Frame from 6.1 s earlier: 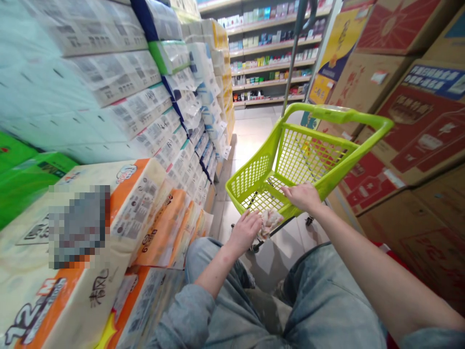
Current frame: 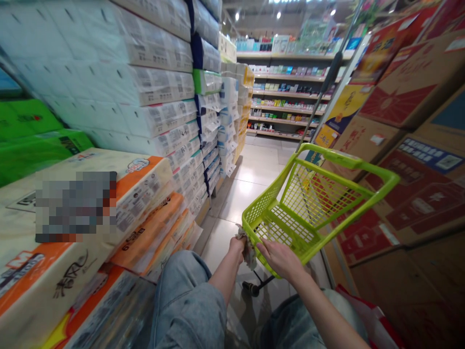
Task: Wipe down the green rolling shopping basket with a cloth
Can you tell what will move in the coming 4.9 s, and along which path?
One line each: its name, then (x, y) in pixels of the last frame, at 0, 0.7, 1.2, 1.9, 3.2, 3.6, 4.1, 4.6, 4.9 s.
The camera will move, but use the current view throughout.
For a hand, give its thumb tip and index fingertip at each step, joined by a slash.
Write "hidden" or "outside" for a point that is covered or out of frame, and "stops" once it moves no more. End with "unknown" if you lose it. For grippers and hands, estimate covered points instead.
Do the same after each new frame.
green rolling shopping basket: (294, 213) (295, 212) (295, 211) (294, 210) (289, 205) stops
grey patterned cloth: (246, 247) (244, 235) (252, 256) (248, 251) (241, 222) (254, 204) (254, 208) (257, 212) (258, 209)
left hand: (249, 235)/(250, 237) (244, 228)/(245, 228) (255, 246)/(253, 245) (249, 244)/(248, 245) (246, 227)/(248, 217) (259, 214)/(252, 206) (252, 209)/(252, 208) (256, 216)/(253, 212) (256, 212)/(251, 208)
right hand: (259, 244)/(261, 247) (262, 242)/(261, 248) (261, 240)/(262, 251) (262, 239)/(262, 249) (267, 235)/(272, 247) (267, 236)/(272, 246) (275, 237)/(280, 249) (266, 226)/(268, 242) (268, 235)/(270, 250)

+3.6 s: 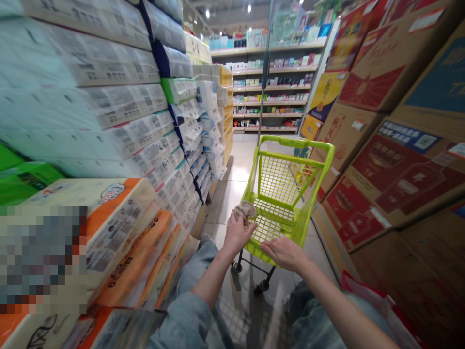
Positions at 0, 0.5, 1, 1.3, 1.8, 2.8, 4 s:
green rolling shopping basket: (279, 206) (277, 205) (279, 206) (279, 208) (280, 212) (271, 205) (265, 204)
grey patterned cloth: (245, 211) (246, 215) (249, 219) (250, 215) (248, 194) (244, 215) (261, 248)
left hand: (251, 221)/(243, 213) (244, 217)/(244, 215) (248, 223)/(246, 220) (248, 219)/(243, 215) (250, 198)/(243, 196) (247, 224)/(241, 222) (254, 262)/(257, 238)
right hand: (261, 245)/(268, 253) (269, 245)/(276, 254) (260, 233)/(264, 248) (262, 242)/(267, 256) (269, 253)/(274, 266) (266, 247)/(273, 260) (273, 241)/(280, 251)

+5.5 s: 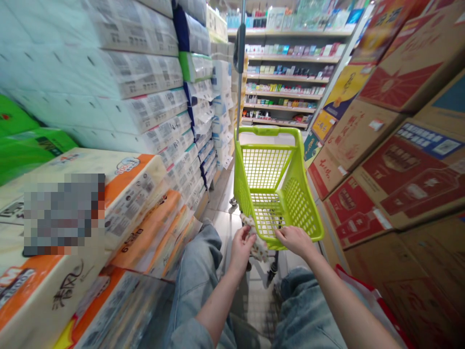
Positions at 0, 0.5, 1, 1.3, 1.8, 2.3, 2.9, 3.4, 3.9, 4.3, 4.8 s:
grey patterned cloth: (256, 240) (256, 246) (258, 231) (254, 214) (246, 202) (261, 232) (247, 209) (246, 211) (253, 222) (254, 226) (246, 238)
left hand: (255, 235)/(252, 228) (256, 242)/(256, 237) (256, 225)/(259, 224) (254, 211)/(258, 210) (247, 201)/(251, 201) (261, 231)/(262, 229) (244, 204)/(245, 201) (248, 202)/(249, 204) (253, 219)/(255, 221) (255, 221)/(259, 220) (247, 236)/(250, 236)
right hand: (276, 229)/(282, 241) (271, 223)/(270, 235) (264, 218)/(255, 224) (268, 222)/(258, 226) (264, 227)/(257, 222) (267, 224)/(259, 222) (266, 223)/(257, 219) (266, 225)/(259, 220) (270, 226)/(261, 222) (270, 225)/(262, 224) (270, 229)/(265, 228)

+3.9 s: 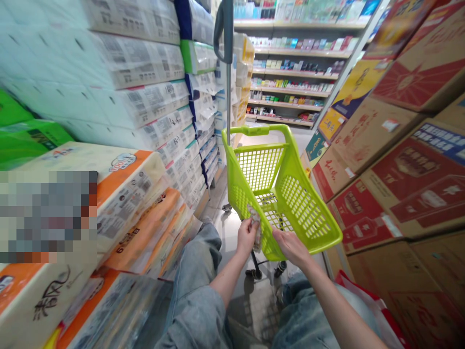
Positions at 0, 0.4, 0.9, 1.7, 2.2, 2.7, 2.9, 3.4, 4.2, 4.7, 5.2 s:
grey patterned cloth: (255, 225) (256, 230) (247, 242) (260, 232) (256, 232) (259, 234) (262, 235) (268, 231) (265, 230) (255, 246) (256, 217)
left hand: (255, 223)/(257, 224) (256, 224)/(261, 224) (248, 240)/(251, 239) (259, 233)/(263, 230) (260, 232)/(261, 225) (262, 232)/(263, 226) (263, 234)/(265, 227) (271, 238)/(274, 234) (268, 238)/(272, 230) (254, 247)/(257, 246) (256, 222)/(259, 220)
right hand: (273, 232)/(263, 226) (273, 230)/(264, 228) (273, 235)/(267, 233) (273, 227)/(262, 220) (272, 229)/(262, 219) (272, 228)/(262, 223) (275, 229)/(264, 224) (282, 237)/(273, 225) (260, 203)/(255, 201) (267, 209)/(261, 205) (272, 215)/(265, 211)

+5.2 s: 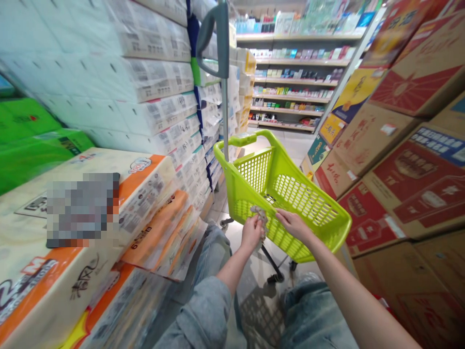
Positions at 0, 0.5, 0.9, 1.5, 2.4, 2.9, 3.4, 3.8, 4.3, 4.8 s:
green rolling shopping basket: (278, 200) (272, 198) (273, 198) (274, 197) (279, 197) (282, 198) (281, 200) (285, 199) (287, 201) (290, 200)
grey patterned cloth: (260, 217) (261, 221) (262, 221) (254, 213) (259, 215) (247, 227) (257, 223) (265, 230) (269, 233) (271, 220)
left hand: (260, 222)/(264, 220) (259, 230)/(264, 227) (264, 227)/(266, 222) (254, 217)/(255, 210) (259, 224)/(260, 216) (245, 228)/(246, 220) (258, 224)/(257, 216) (265, 234)/(265, 224) (267, 233)/(270, 233) (271, 211)/(273, 216)
right hand: (276, 215)/(269, 211) (274, 215)/(267, 211) (274, 215)/(266, 213) (277, 216)/(270, 211) (288, 219)/(288, 220) (293, 222)/(294, 224) (293, 223)/(293, 224) (298, 223)/(296, 225) (298, 224)/(294, 223) (286, 228)/(289, 208)

